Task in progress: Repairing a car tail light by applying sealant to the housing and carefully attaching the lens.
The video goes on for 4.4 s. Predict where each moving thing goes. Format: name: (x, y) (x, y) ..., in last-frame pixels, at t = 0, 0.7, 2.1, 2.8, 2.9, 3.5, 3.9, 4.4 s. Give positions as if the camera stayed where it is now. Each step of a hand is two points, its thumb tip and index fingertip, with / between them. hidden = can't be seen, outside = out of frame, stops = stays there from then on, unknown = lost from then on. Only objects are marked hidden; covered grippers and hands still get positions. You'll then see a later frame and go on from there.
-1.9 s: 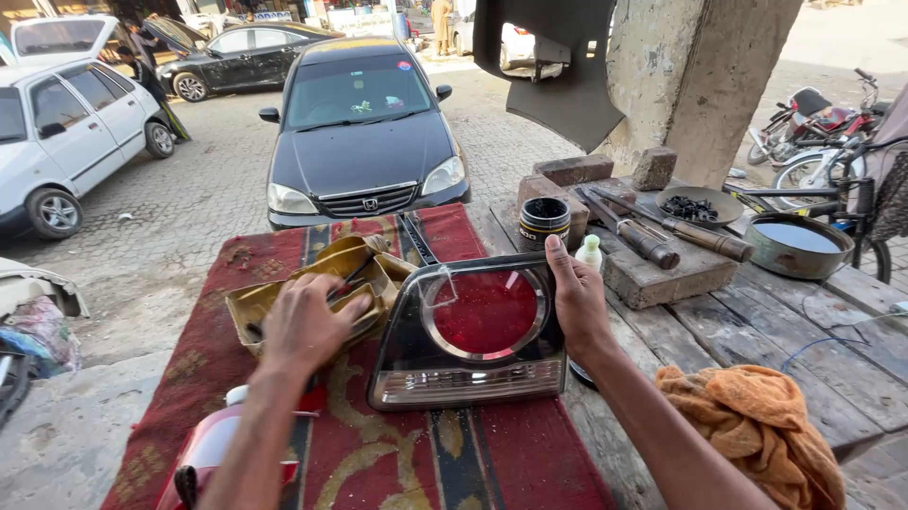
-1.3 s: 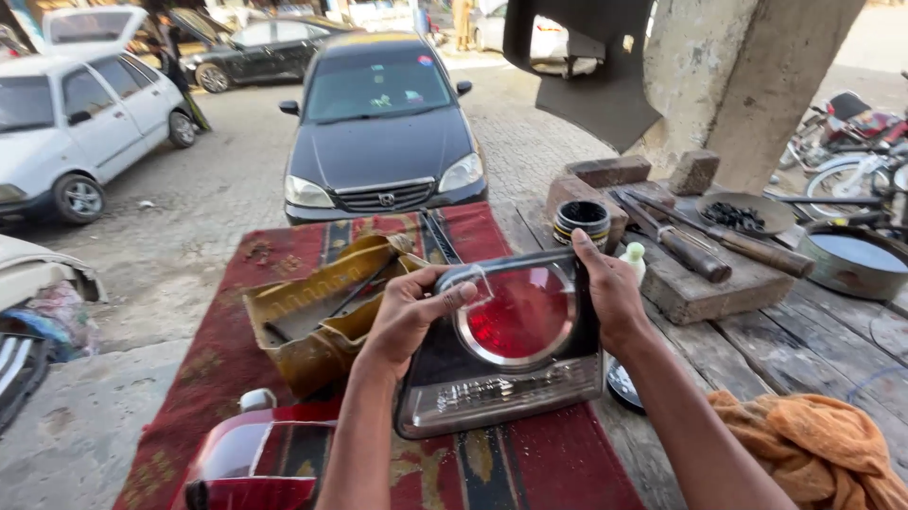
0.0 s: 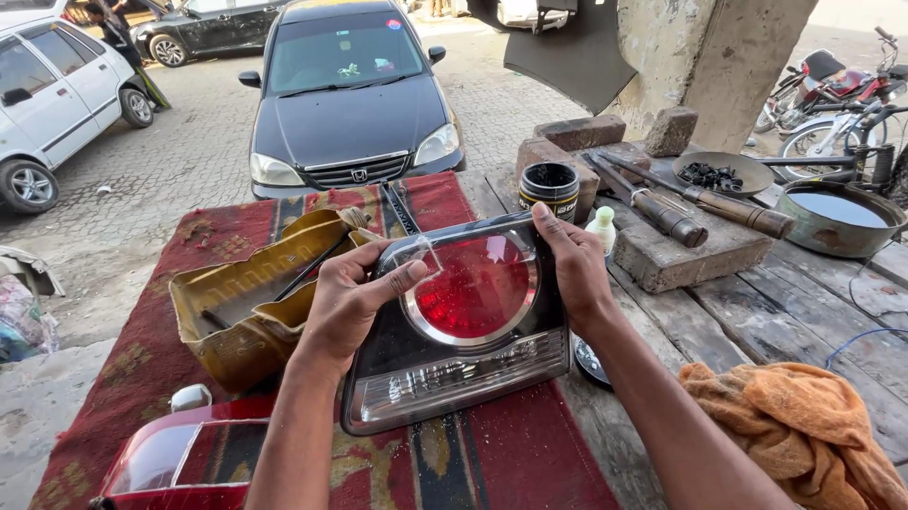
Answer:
car tail light with round red lens: (457, 323) (460, 327) (460, 293) stops
left hand: (427, 264)/(414, 239) (430, 267)/(416, 241) (427, 253)/(398, 233) (428, 251)/(396, 233) (426, 246)/(395, 227) (428, 252)/(396, 237) (427, 252)/(400, 245) (426, 254)/(402, 249)
right hand: (530, 206)/(519, 236) (529, 206)/(522, 241) (536, 204)/(516, 201) (537, 207)/(521, 205) (536, 202)/(519, 201) (533, 205)/(516, 203) (535, 207)/(519, 203) (528, 204)/(508, 206)

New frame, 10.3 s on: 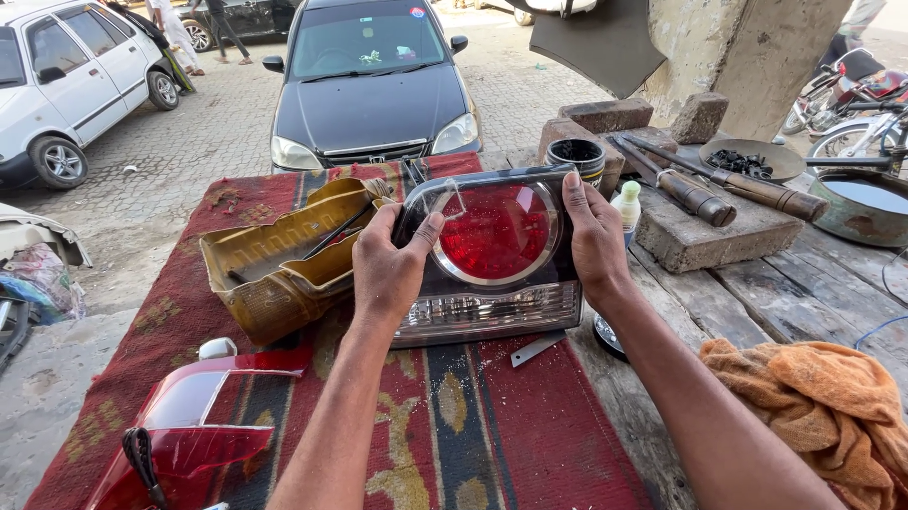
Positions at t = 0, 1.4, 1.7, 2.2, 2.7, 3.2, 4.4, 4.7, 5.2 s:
steel cutter blade: (536, 347) (536, 347) (536, 347) (536, 347) (536, 347) (536, 347) (499, 368) stops
left hand: (445, 213)/(429, 215) (443, 214)/(427, 215) (443, 214)/(429, 215) (443, 214)/(427, 215) (444, 214)/(428, 216) (442, 216)/(425, 220) (445, 227)/(419, 236) stops
right hand: (561, 173)/(539, 182) (570, 182)/(550, 190) (570, 182)/(547, 191) (565, 176)/(544, 188) (565, 173)/(542, 190) (568, 188)/(582, 172) (466, 373)/(473, 374) (449, 365)/(460, 369) (450, 368)/(458, 368)

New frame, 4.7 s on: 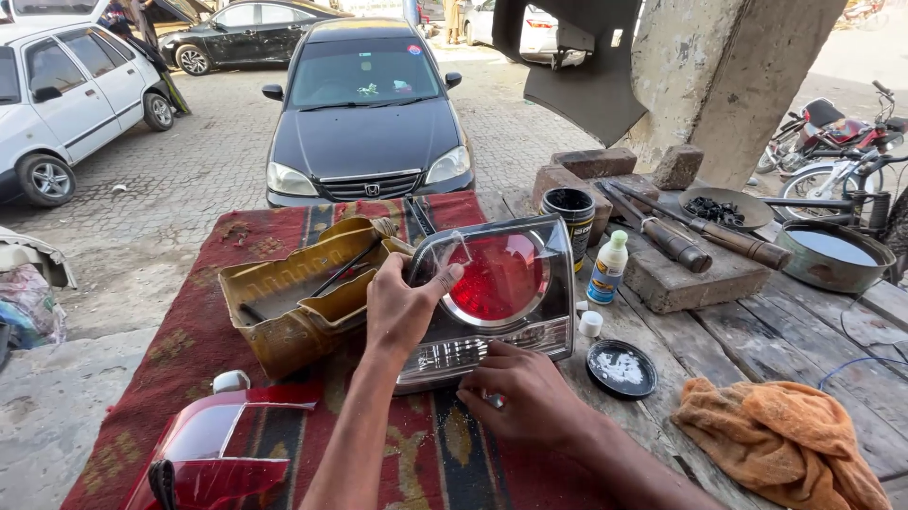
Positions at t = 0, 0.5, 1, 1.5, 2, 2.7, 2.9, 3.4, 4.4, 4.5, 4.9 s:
metal file with wooden handle: (660, 231) (660, 231) (660, 231) (660, 231) (660, 231) (660, 231) (660, 231) (646, 215) (648, 209) (645, 209) (661, 172)
steel cutter blade: (495, 401) (500, 400) (499, 399) (496, 401) (522, 406) stops
right hand: (460, 392)/(470, 397) (461, 396)/(468, 396) (460, 398)/(467, 398) (505, 410)/(492, 402) (503, 380)/(487, 365) (623, 172)/(611, 170) (627, 185)/(619, 193) (622, 231)/(625, 226) (637, 219)/(639, 219) (634, 221)/(639, 223) (650, 187)/(659, 172)

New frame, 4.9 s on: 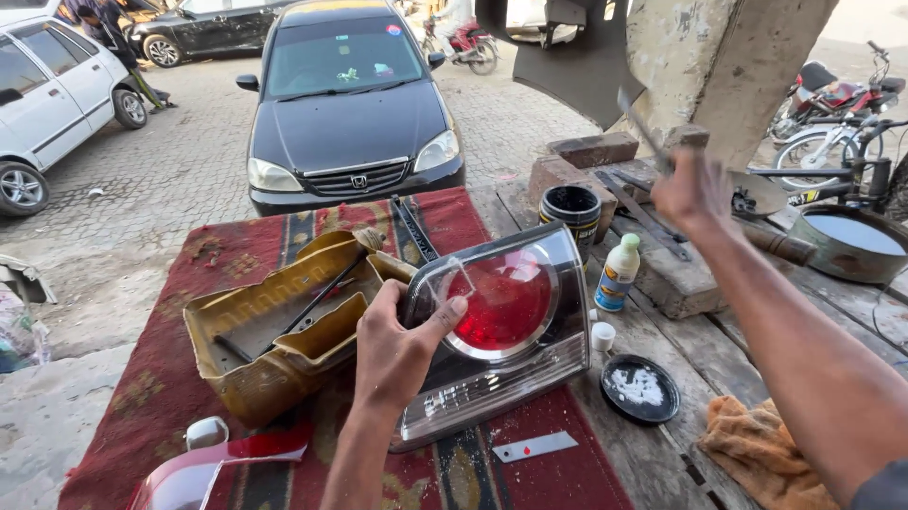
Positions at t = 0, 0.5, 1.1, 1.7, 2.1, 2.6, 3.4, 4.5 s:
metal file with wooden handle: (672, 170) (508, 341) (495, 335) (479, 338) (485, 342) (498, 341) (489, 339) (496, 329)
left hand: (469, 303)/(435, 313) (464, 291)/(435, 286) (455, 293)/(446, 287) (456, 295)/(447, 284) (456, 296)/(449, 286) stops
right hand: (656, 182)/(665, 164) (533, 332)/(513, 264) (572, 323)/(513, 274) (552, 306)/(507, 256) (559, 294)/(513, 242) (577, 291)/(505, 261) (573, 280)/(508, 245) (557, 284)/(508, 245)

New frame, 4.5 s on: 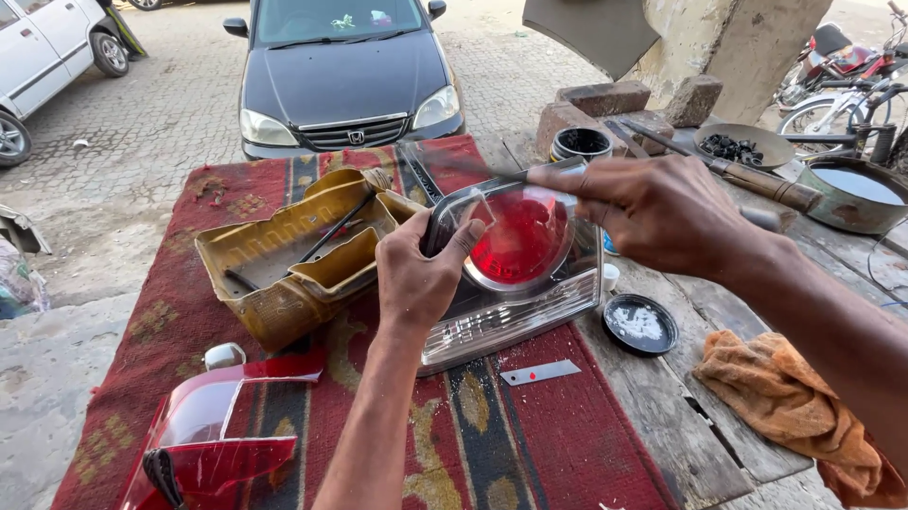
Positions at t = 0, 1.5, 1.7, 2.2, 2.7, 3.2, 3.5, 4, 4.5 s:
metal file with wooden handle: (553, 181) (558, 187) (558, 188) (563, 176) (556, 192) (558, 178) (557, 192) (560, 197) (716, 141)
left hand: (480, 224)/(469, 219) (480, 226)/(467, 216) (478, 225)/(467, 220) (488, 218)/(464, 217) (486, 220)/(462, 221) (491, 216)/(466, 219) (486, 218)/(462, 221) (487, 219)/(461, 216) (499, 217)/(474, 233)
right hand: (576, 209)/(530, 167) (583, 203)/(530, 182) (583, 203)/(527, 179) (587, 198)/(536, 170) (582, 207)/(528, 188) (581, 201)/(531, 173) (584, 206)/(533, 189) (579, 219)/(531, 196) (705, 158)/(692, 118)

